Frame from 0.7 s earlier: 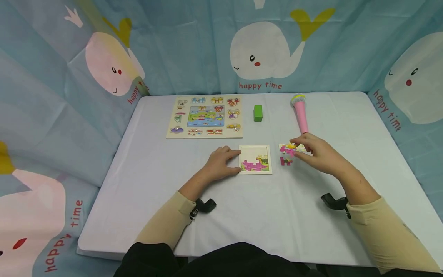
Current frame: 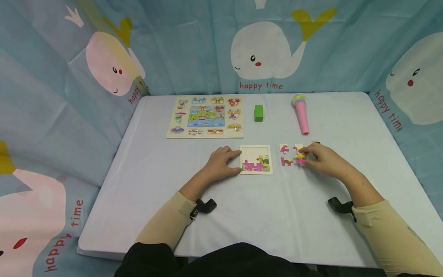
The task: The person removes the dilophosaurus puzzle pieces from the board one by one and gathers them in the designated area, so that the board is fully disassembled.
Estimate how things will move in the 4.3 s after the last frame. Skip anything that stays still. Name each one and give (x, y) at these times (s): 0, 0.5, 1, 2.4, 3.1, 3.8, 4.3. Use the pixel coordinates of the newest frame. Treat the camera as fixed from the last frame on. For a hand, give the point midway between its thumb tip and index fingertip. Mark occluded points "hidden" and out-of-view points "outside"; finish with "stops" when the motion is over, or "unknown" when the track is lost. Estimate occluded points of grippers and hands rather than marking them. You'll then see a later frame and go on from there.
yellow and green puzzle piece: (263, 159) (263, 159) (263, 159) (263, 159) (263, 159) (266, 151) (283, 145)
right hand: (299, 159) (300, 159) (298, 152) (263, 161) (263, 161) (267, 153) (285, 148)

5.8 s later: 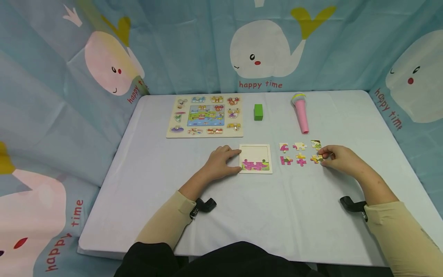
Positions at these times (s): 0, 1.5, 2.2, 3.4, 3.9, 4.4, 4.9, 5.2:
pink and green corner puzzle piece: (247, 165) (247, 165) (247, 165) (246, 164) (247, 164) (257, 156) (278, 155) (286, 159)
right hand: (318, 159) (278, 150) (251, 161) (242, 167) (243, 166) (254, 157) (275, 157) (283, 161)

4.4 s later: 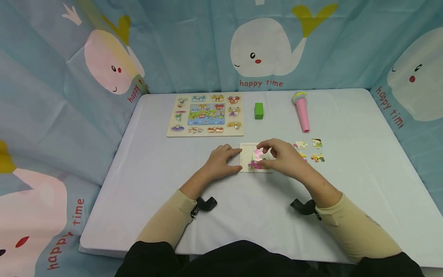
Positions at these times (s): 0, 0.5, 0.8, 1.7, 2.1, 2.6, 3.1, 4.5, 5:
pink and green corner puzzle piece: (258, 155) (278, 154) (287, 158) (288, 172) stops
right hand: (255, 156) (276, 155) (284, 159) (285, 174) (286, 175) (280, 165) (260, 163) (256, 167) (256, 168)

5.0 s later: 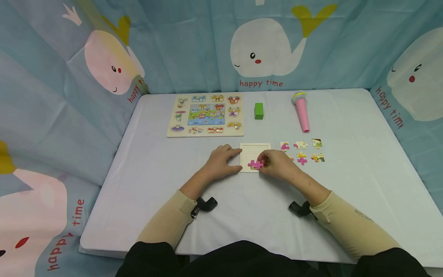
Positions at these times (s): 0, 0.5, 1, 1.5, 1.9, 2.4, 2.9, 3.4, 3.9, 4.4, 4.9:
mostly pink edge puzzle piece: (256, 165) (263, 159) (298, 160) (310, 170) (305, 174) stops
right hand: (256, 168) (266, 161) (296, 161) (313, 172) (308, 176) (307, 174) (293, 165) (271, 163) (262, 165) stops

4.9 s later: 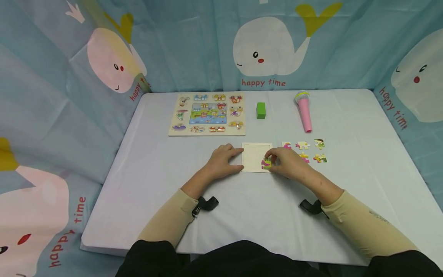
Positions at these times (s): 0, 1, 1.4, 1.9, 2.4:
green corner puzzle piece with pink patch: (267, 163) (285, 158) (304, 160) (322, 168) (325, 176)
right hand: (264, 165) (285, 159) (304, 162) (322, 170) (325, 178)

